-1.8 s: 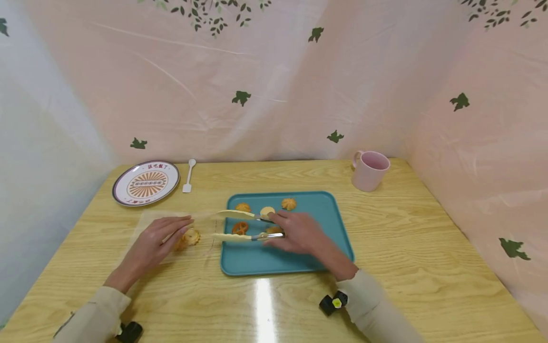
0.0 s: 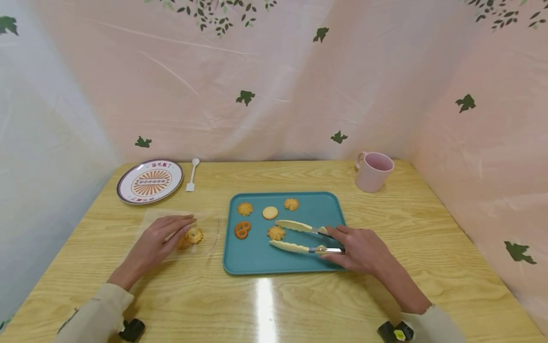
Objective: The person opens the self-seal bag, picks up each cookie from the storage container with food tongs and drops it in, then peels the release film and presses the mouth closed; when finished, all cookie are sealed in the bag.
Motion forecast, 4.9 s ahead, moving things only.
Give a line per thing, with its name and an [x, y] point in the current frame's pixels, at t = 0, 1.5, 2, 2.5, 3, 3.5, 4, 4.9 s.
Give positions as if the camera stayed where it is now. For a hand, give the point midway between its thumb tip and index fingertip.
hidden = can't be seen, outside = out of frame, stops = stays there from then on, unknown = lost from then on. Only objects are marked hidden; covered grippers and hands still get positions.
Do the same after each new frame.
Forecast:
cream-tipped metal food tongs: [311, 239] [308, 236] [300, 234] [285, 230] [272, 229] [259, 229] [244, 231] [230, 232]
golden swirl butter cookie: [276, 232] [273, 230] [264, 229] [249, 227] [236, 228] [223, 228] [209, 230] [198, 231]
right hand: [325, 243] [322, 240] [313, 237] [299, 235] [286, 235] [272, 234] [258, 235] [245, 235]

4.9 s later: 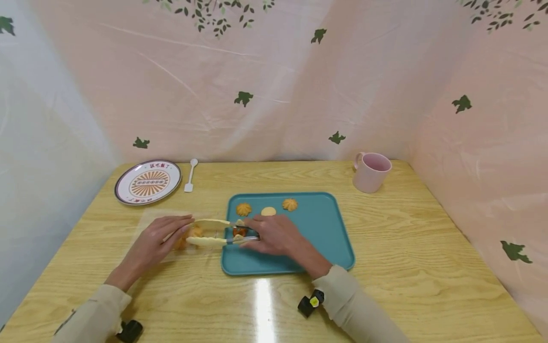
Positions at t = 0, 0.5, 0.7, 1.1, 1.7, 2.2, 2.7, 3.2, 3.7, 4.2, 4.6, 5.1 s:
cream-tipped metal food tongs: [229, 232] [223, 233] [221, 233] [218, 234] [229, 233] [248, 230] [273, 224] [297, 221] [314, 217] [324, 215] stops
golden swirl butter cookie: [196, 232] [192, 233] [190, 233] [188, 233] stops
right hand: [243, 236] [238, 239] [236, 239] [233, 239] [243, 238] [262, 233] [286, 229] [308, 227] [325, 223] [334, 222] stops

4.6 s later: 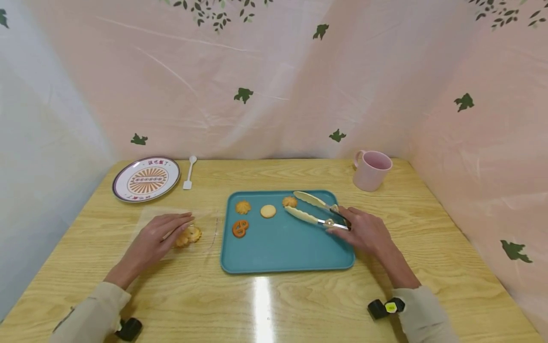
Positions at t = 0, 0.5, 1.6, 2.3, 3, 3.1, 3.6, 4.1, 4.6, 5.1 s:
cream-tipped metal food tongs: [324, 214] [322, 214] [321, 213] [319, 215] [306, 218] [303, 218] [289, 221] [271, 226] [257, 227] [243, 230]
golden swirl butter cookie: [289, 202] [289, 202] [290, 202] [284, 205] [272, 209] [269, 210] [253, 216] [235, 223] [221, 226] [208, 228]
right hand: [333, 221] [332, 219] [333, 219] [330, 222] [318, 225] [316, 225] [302, 227] [285, 230] [271, 232] [258, 233]

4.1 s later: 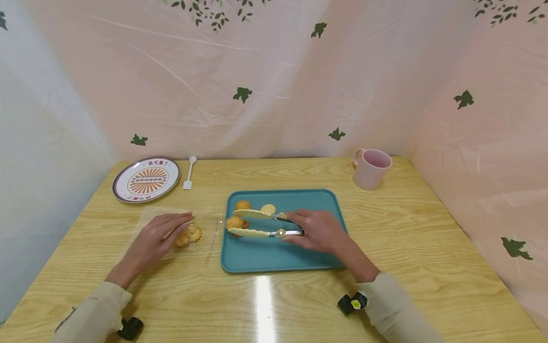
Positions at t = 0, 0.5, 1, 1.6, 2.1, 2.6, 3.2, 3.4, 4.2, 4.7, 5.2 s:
cream-tipped metal food tongs: [271, 225] [256, 226] [242, 229] [235, 229] [228, 229] [225, 231] [228, 232] [234, 231] [279, 221] [296, 219] [299, 219]
golden swirl butter cookie: [235, 223] [220, 225] [208, 228] [203, 227] [197, 225] [193, 229] [198, 231] stops
right hand: [285, 229] [271, 232] [258, 233] [251, 235] [243, 234] [239, 236] [242, 235] [248, 235] [291, 226] [308, 225] [312, 225]

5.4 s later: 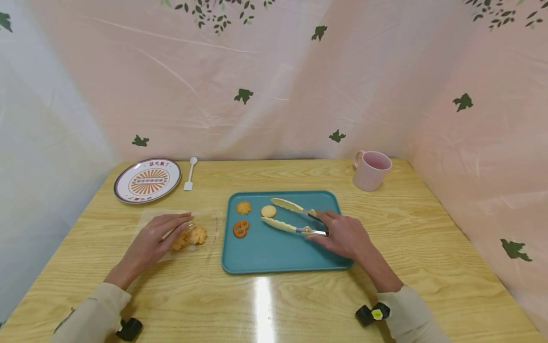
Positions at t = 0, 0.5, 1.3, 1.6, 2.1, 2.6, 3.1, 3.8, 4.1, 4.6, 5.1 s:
cream-tipped metal food tongs: [300, 220] [299, 220] [298, 219] [298, 219] [298, 219] [296, 219] [288, 220] [269, 223] [259, 225] [249, 228] [244, 230]
pale round cookie: [269, 211] [269, 211] [268, 211] [268, 211] [268, 212] [266, 212] [256, 214] [235, 219] [226, 222] [214, 226] [208, 229]
right hand: [312, 227] [311, 225] [310, 224] [310, 225] [310, 224] [309, 225] [302, 226] [283, 228] [274, 229] [264, 232] [258, 233]

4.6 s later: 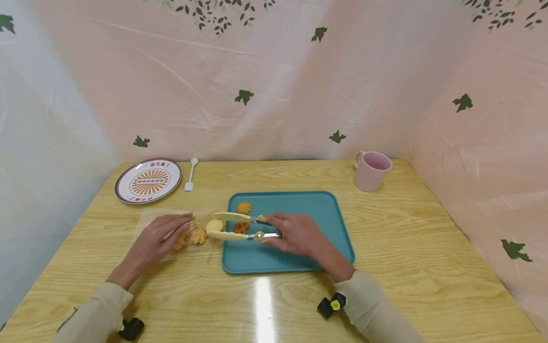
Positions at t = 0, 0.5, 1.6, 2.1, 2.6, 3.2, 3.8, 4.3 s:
cream-tipped metal food tongs: [249, 228] [244, 230] [230, 231] [228, 231] [226, 231] [228, 231] [247, 227] [262, 227]
pale round cookie: [214, 226] [209, 229] [197, 231] [194, 231] [193, 231] stops
right hand: [264, 232] [258, 234] [245, 235] [243, 236] [241, 237] [242, 236] [260, 232] [275, 232]

